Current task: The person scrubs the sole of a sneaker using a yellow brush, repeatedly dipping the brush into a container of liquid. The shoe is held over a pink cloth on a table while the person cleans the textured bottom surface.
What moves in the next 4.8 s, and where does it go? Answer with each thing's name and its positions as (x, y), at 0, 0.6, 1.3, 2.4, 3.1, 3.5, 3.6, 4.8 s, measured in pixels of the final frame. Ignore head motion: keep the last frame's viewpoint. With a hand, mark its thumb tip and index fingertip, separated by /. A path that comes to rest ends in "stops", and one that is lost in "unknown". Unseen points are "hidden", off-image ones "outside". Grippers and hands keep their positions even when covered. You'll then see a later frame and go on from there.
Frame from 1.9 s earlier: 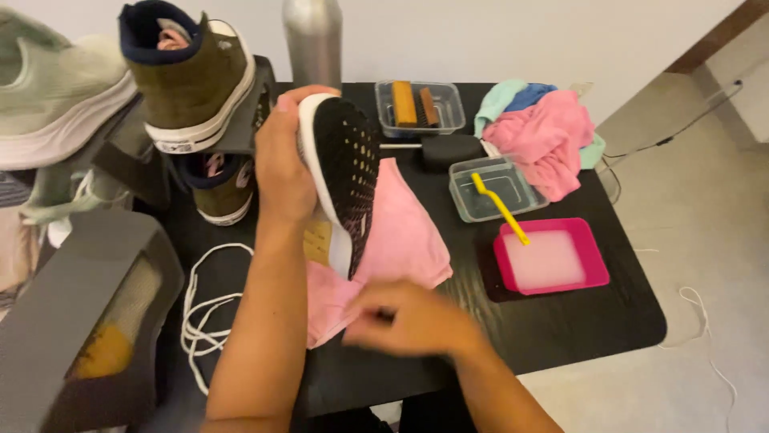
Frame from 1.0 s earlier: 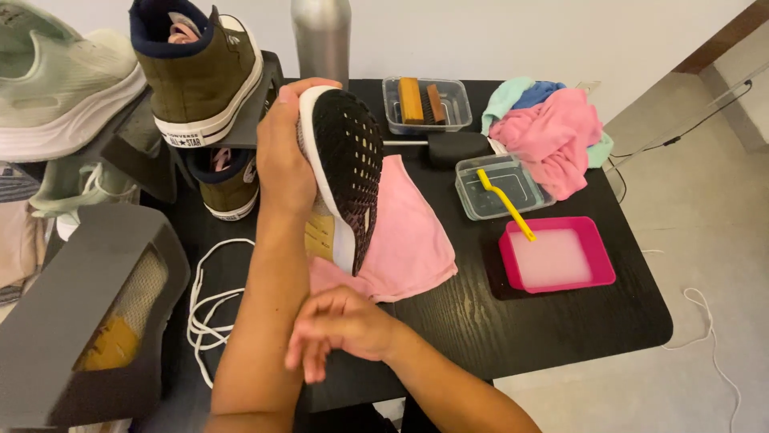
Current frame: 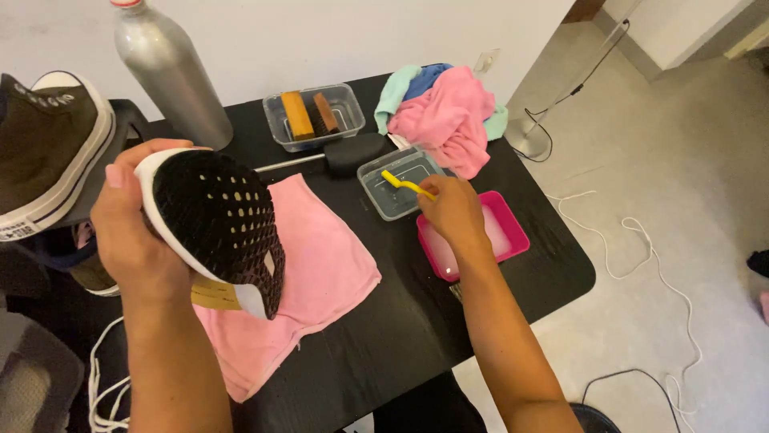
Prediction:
yellow sneaker with black sole: (222, 229) (216, 231) (201, 235) (182, 231) (225, 216) (224, 213) (223, 215) (196, 237)
yellow brush: (411, 186) (454, 199) (456, 193) (376, 146) (245, 162) (245, 171) (243, 165) (266, 167)
left hand: (113, 171)/(183, 148) (101, 166)/(179, 148) (74, 169)/(149, 148) (49, 156)/(144, 141) (162, 165)/(208, 159) (140, 166)/(179, 215) (139, 169)/(177, 218) (98, 172)/(150, 166)
right hand: (422, 197)/(420, 192) (466, 217)/(462, 204) (467, 217)/(463, 206) (406, 162)/(389, 140) (264, 169)/(237, 151) (253, 182)/(239, 174) (248, 173)/(234, 161) (278, 178)/(263, 161)

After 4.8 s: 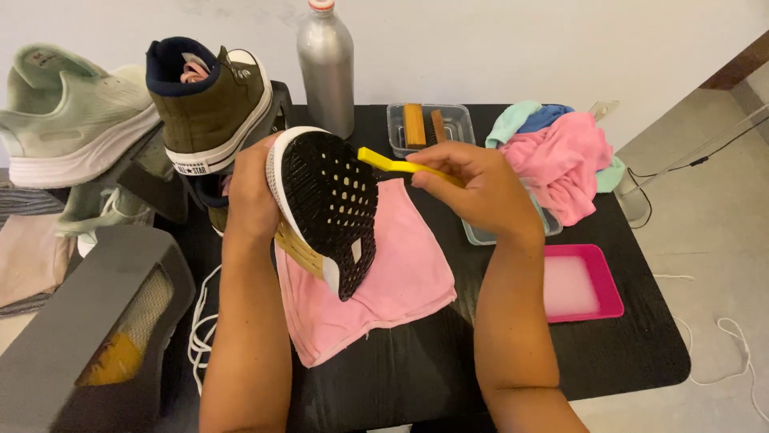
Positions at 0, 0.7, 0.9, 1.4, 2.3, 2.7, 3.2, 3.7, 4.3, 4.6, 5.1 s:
yellow brush: (406, 166) (373, 163) (370, 171) (373, 166) (378, 158) (401, 150) (378, 185) (373, 220) (387, 186) stops
left hand: (276, 138)/(310, 143) (228, 136)/(325, 120) (205, 138)/(316, 133) (210, 141)/(317, 139) (230, 147)/(332, 144) (260, 137)/(338, 143) (246, 132)/(333, 141) (221, 139)/(333, 143) (221, 138)/(323, 143) (227, 132)/(318, 139) (234, 126)/(317, 132)
right hand: (412, 178)/(405, 160) (385, 176)/(385, 155) (378, 181)/(375, 165) (383, 174)/(381, 164) (391, 170)/(388, 153) (413, 158)/(409, 148) (385, 196)/(388, 194) (388, 227)/(390, 223) (396, 195)/(400, 186) (397, 200)/(396, 194) (389, 201)/(391, 188)

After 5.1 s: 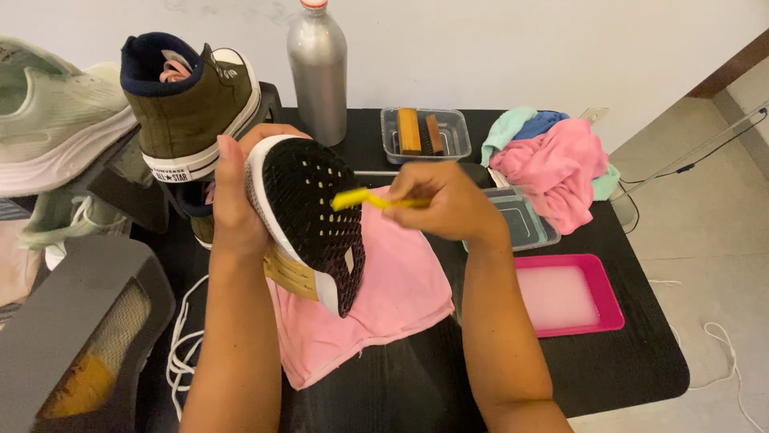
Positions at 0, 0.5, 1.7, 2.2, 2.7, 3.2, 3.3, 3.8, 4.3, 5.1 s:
yellow sneaker with black sole: (309, 223) (305, 223) (304, 222) (307, 228) (279, 235) (301, 201) (302, 201) (324, 249) (320, 269) (324, 276)
yellow brush: (381, 202) (383, 178) (371, 242) (371, 245) (361, 248) (378, 256) (379, 259) (398, 247) (395, 247) (400, 235)
left hand: (218, 134)/(311, 140) (205, 141)/(305, 142) (199, 148)/(315, 147) (208, 154)/(307, 153) (212, 241)/(240, 210) (254, 219)/(271, 238) (249, 220)/(268, 240) (274, 224)/(293, 243) (286, 227)/(320, 234) (292, 228)/(320, 254)
right hand: (386, 213)/(388, 200) (384, 184)/(389, 176) (373, 243)/(382, 243) (373, 248)/(374, 241) (366, 252)/(368, 251) (374, 265)/(370, 255) (380, 263)/(376, 258) (396, 250)/(398, 241) (401, 251)/(398, 243) (409, 239)/(413, 236)

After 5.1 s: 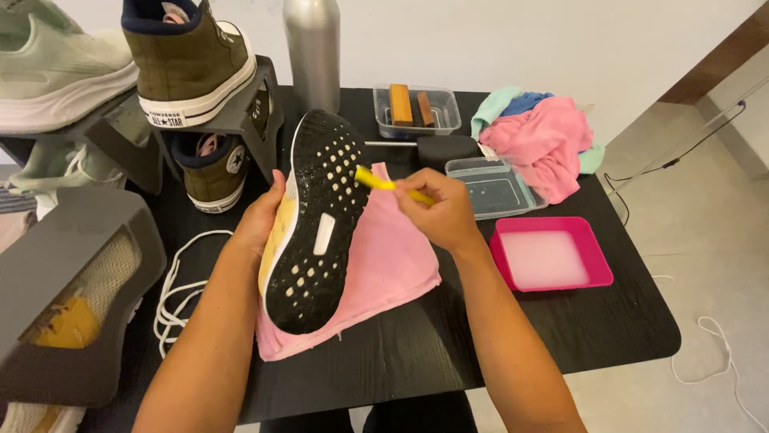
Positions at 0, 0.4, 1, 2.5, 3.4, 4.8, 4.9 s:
yellow sneaker with black sole: (314, 221) (319, 218) (319, 225) (322, 259) (318, 248) (309, 255) (310, 254)
yellow brush: (389, 185) (383, 190) (372, 200) (379, 185) (367, 220) (328, 263) (338, 251)
left hand: (281, 169)/(309, 200) (280, 169)/(310, 194) (296, 176)/(312, 199) (319, 201)/(323, 220) (306, 194)/(318, 211) (311, 196)/(319, 215) (312, 198)/(318, 216)
right hand: (398, 190)/(401, 186) (391, 195)/(391, 191) (386, 206)/(380, 201) (381, 189)/(380, 183) (373, 222)/(371, 222) (336, 269)/(338, 274) (348, 253)/(348, 259)

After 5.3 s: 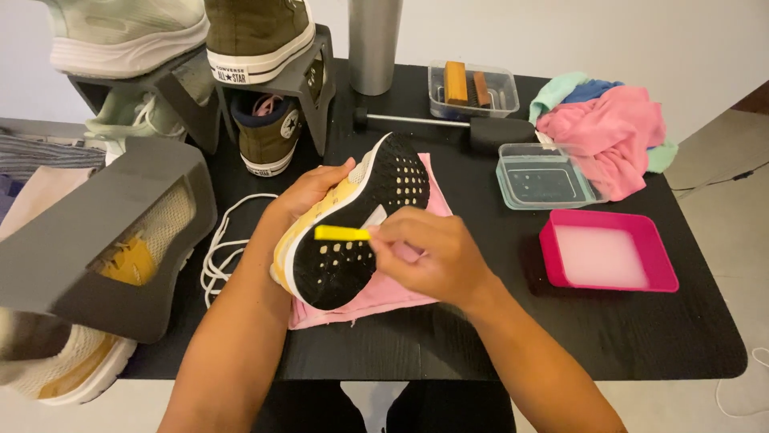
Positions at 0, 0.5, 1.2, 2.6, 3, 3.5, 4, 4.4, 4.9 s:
yellow sneaker with black sole: (351, 221) (349, 217) (358, 205) (346, 205) (348, 211) (345, 214) (349, 216) stops
yellow brush: (367, 235) (407, 181) (383, 233) (386, 259) (412, 194) (420, 200) (414, 193) (411, 178) (409, 189)
left hand: (359, 164)/(364, 185) (353, 162)/(359, 178) (350, 160)/(361, 174) (315, 142)/(362, 149) (321, 137)/(364, 151) (336, 151)/(357, 160) (332, 148)/(355, 168) (344, 151)/(362, 171) (350, 153)/(357, 172)
right hand: (373, 241)/(377, 246) (413, 186)/(413, 187) (392, 237)/(385, 240) (399, 261)/(399, 266) (422, 198)/(416, 197) (427, 201)/(421, 198) (423, 201)/(414, 192) (418, 188)/(409, 175) (418, 201)/(411, 190)

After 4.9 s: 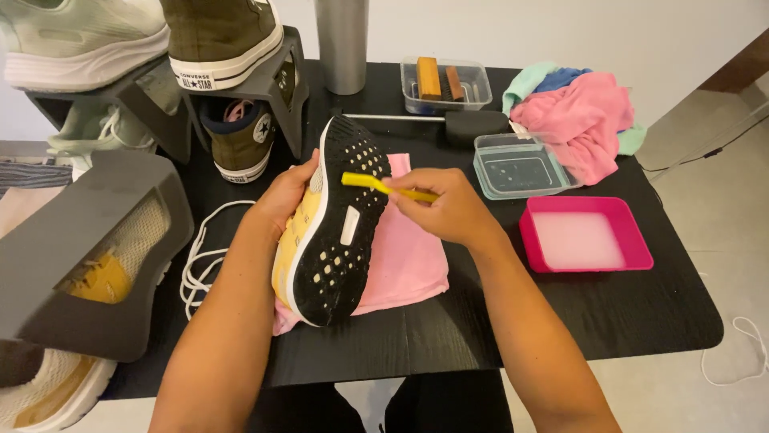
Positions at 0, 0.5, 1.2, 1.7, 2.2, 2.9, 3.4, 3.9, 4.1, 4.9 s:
yellow brush: (386, 188) (381, 192) (395, 165) (397, 166) (431, 153) (517, 172) (530, 142) (523, 150) (524, 149) (396, 153)
right hand: (396, 199)/(387, 189) (391, 200)/(382, 188) (404, 173)/(397, 164) (406, 175)/(399, 158) (444, 171)/(439, 149) (530, 187)/(520, 178) (538, 161)/(535, 144) (542, 166)/(532, 151) (535, 166)/(529, 148) (412, 165)/(398, 151)

